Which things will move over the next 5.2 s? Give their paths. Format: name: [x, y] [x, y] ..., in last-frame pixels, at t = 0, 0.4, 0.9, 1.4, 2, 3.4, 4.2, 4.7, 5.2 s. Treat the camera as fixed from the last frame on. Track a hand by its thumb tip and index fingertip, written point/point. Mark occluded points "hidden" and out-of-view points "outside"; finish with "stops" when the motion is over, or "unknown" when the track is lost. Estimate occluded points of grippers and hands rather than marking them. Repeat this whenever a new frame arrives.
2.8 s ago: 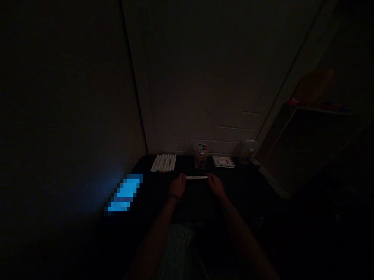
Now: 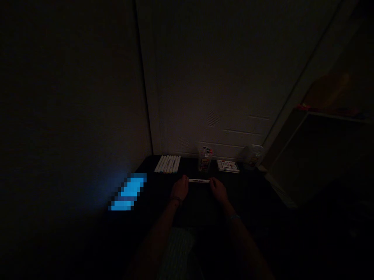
left hand: [189, 180]/[188, 181] [188, 180]/[188, 182] [189, 180]/[189, 182] [189, 180]/[189, 182] [189, 180]/[189, 182] [188, 178]/[189, 177] [186, 176]/[185, 171] [188, 177]/[188, 176] [183, 175]/[187, 175]

